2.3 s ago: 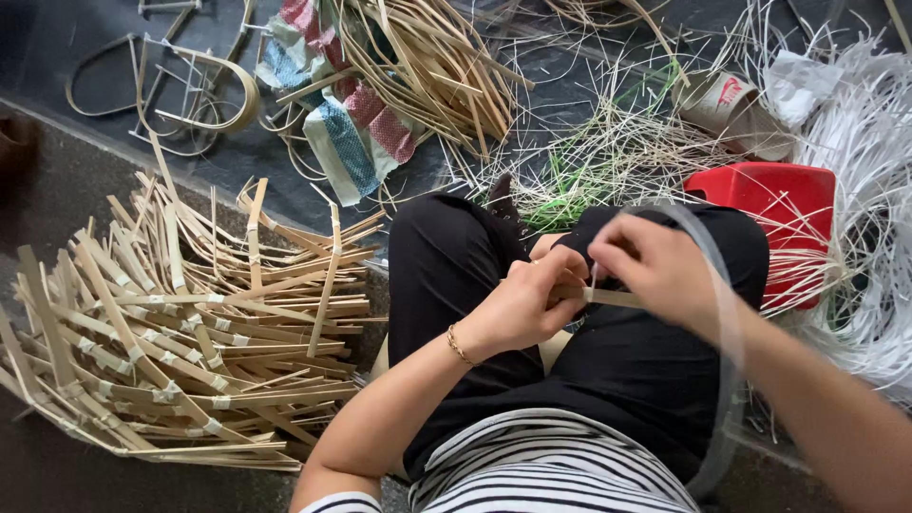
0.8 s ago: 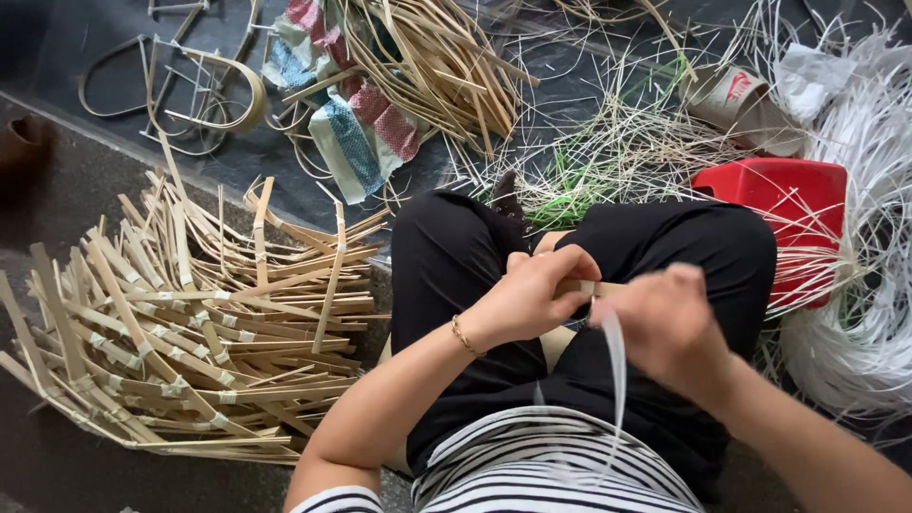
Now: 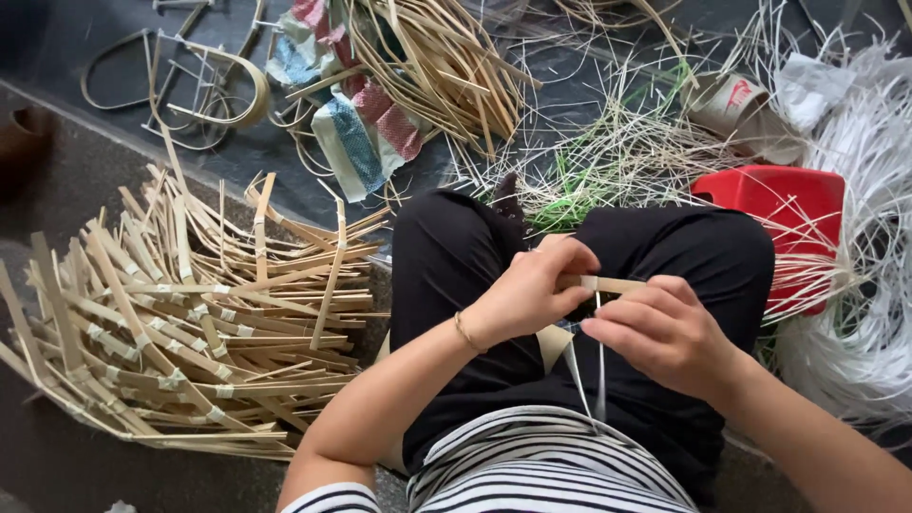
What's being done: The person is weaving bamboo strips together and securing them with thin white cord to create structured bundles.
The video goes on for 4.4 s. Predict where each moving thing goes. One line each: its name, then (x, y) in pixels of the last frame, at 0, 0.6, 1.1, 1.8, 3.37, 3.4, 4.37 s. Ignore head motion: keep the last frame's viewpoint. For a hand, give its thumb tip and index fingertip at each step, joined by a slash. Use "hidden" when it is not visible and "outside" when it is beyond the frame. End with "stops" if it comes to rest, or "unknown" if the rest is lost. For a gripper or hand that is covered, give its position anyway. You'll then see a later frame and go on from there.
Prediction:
curved bamboo strip with bindings: (589, 284) (585, 293) (588, 287) (588, 285) (600, 301) (601, 299) (585, 250)
thin white binding cord: (601, 370) (587, 291) (593, 362) (589, 331) (664, 281) (652, 270) hidden
left hand: (590, 287)/(591, 265) (568, 302)/(574, 285) (578, 293)/(588, 273) (591, 295)/(595, 280) (594, 313)/(594, 289) (593, 311)/(594, 293) (581, 233)/(581, 224)
right hand: (601, 335)/(591, 329) (552, 252)/(558, 249) (591, 321)/(586, 316) (612, 316)/(598, 311) (669, 282)/(681, 273) (686, 281)/(711, 278) (705, 469)/(725, 454)

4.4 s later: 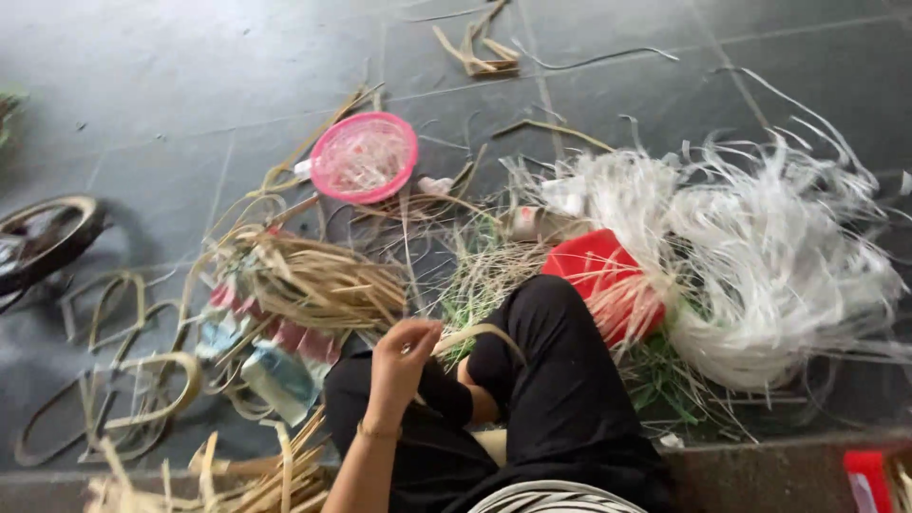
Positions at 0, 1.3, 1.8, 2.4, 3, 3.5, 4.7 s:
curved bamboo strip with bindings: (449, 342) (439, 377) (436, 350) (468, 350) (460, 368) (458, 368) (465, 373)
thin white binding cord: hidden hidden hidden hidden (477, 356) (479, 329) (492, 333)
left hand: (439, 332)/(438, 327) (444, 307)/(451, 298) (444, 320)/(442, 305) (475, 362)/(462, 346) (481, 373)/(450, 356) stops

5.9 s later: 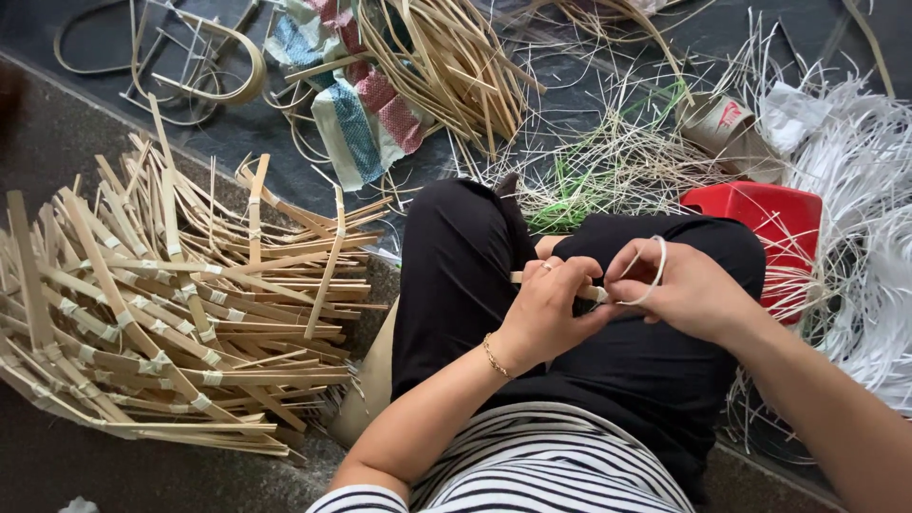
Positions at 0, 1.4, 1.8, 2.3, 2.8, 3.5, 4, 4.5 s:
curved bamboo strip with bindings: (593, 292) (602, 298) (603, 295) (602, 293) (602, 291) (603, 289) (597, 248) (602, 252)
thin white binding cord: (660, 266) (640, 313) (653, 311) (641, 317) (644, 310) (639, 314) hidden hidden
left hand: (613, 313)/(599, 276) (598, 311)/(602, 293) (599, 305)/(603, 289) (598, 302)/(600, 288) (595, 298)/(595, 283) (597, 294)/(595, 279) (579, 248)/(581, 233) (568, 262)/(592, 242)
right hand: (611, 288)/(613, 287) (613, 281)/(613, 280) (613, 281)/(616, 277) (609, 284)/(616, 279) (607, 281)/(609, 276) (615, 281)/(617, 277) (668, 508)/(679, 495) unknown

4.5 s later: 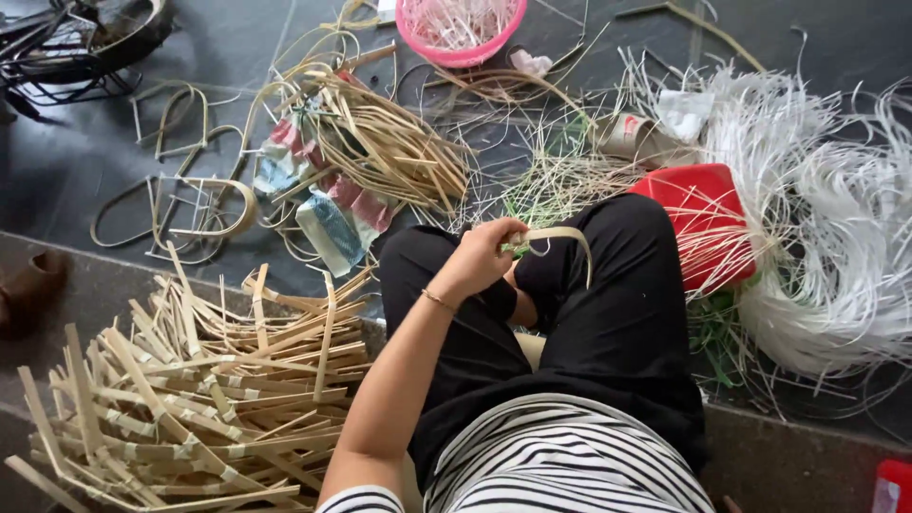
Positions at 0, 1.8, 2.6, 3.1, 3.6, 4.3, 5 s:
curved bamboo strip with bindings: (536, 235) (515, 245) (527, 245) (534, 252) (532, 264) (532, 268) (534, 272)
thin white binding cord: hidden hidden (568, 312) (560, 236) (557, 265) (567, 244) (572, 246)
left hand: (512, 251)/(525, 230) (527, 229)/(531, 212) (521, 258)/(531, 238) (541, 268)/(538, 245) (551, 277)/(524, 254) (551, 280)/(526, 254) (552, 286)/(525, 253)

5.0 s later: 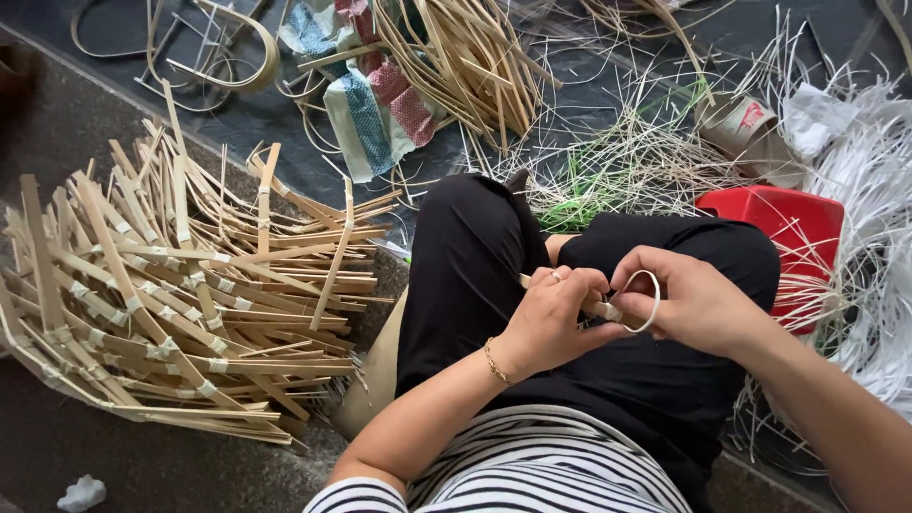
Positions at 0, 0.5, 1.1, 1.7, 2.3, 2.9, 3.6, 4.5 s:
curved bamboo strip with bindings: (601, 309) (602, 309) (598, 307) (598, 308) (600, 305) (613, 278) (597, 263) (607, 283)
thin white binding cord: (656, 296) (659, 295) (660, 304) (660, 295) (646, 291) (612, 239) (594, 274) (613, 274)
left hand: (617, 334)/(603, 290) (615, 332)/(602, 286) (617, 334)/(602, 285) (625, 333)/(601, 291) (620, 330)/(599, 288) (620, 267)/(588, 242) (588, 248)/(594, 227) (593, 293)/(599, 264)
right hand: (615, 296)/(618, 293) (614, 297)/(617, 292) (618, 305)/(615, 299) (610, 303)/(615, 296) (613, 297)/(619, 292) (618, 296)/(617, 285) (628, 302)/(633, 277) (633, 252)/(632, 253)

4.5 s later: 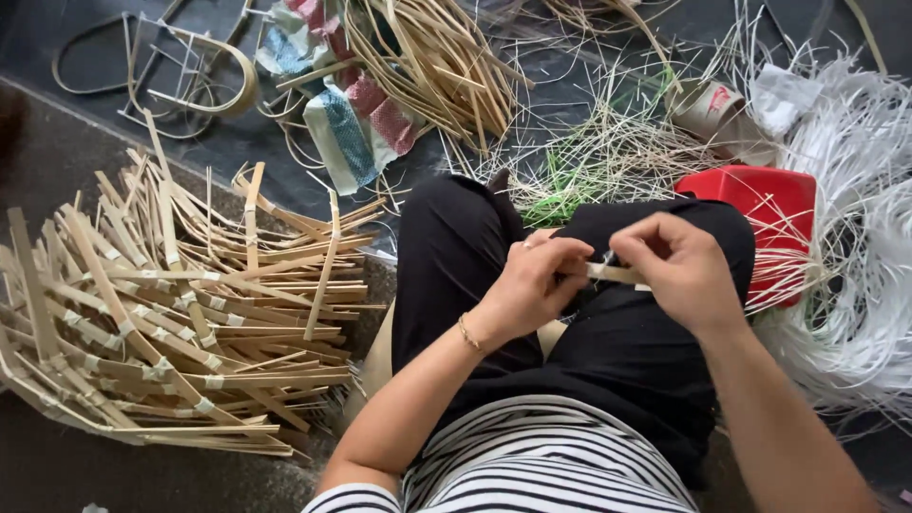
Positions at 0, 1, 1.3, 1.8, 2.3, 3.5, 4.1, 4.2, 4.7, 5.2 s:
curved bamboo strip with bindings: (597, 271) (504, 163) (404, 220) (511, 209) (662, 167) (613, 268) (627, 278) stops
thin white binding cord: (606, 262) (482, 177) (376, 220) (513, 217) hidden (666, 311) (627, 352) (631, 352) (629, 350) (621, 349)
left hand: (584, 283)/(588, 253) (492, 171)/(513, 162) (398, 224)/(404, 222) (513, 210)/(521, 180) (699, 195)/(701, 185) (616, 261)/(611, 256) (631, 266)/(622, 265) (633, 266)/(622, 268) (631, 268)/(629, 266) (628, 271)/(623, 271)
right hand: (623, 240)/(623, 240) (568, 285)/(570, 277) (544, 288)/(547, 289) (548, 273)/(555, 271) (829, 203)/(827, 199) (663, 292)/(676, 286) (623, 307)/(634, 307) (623, 305)/(630, 304) (623, 301)/(639, 299) (626, 300)/(631, 289)

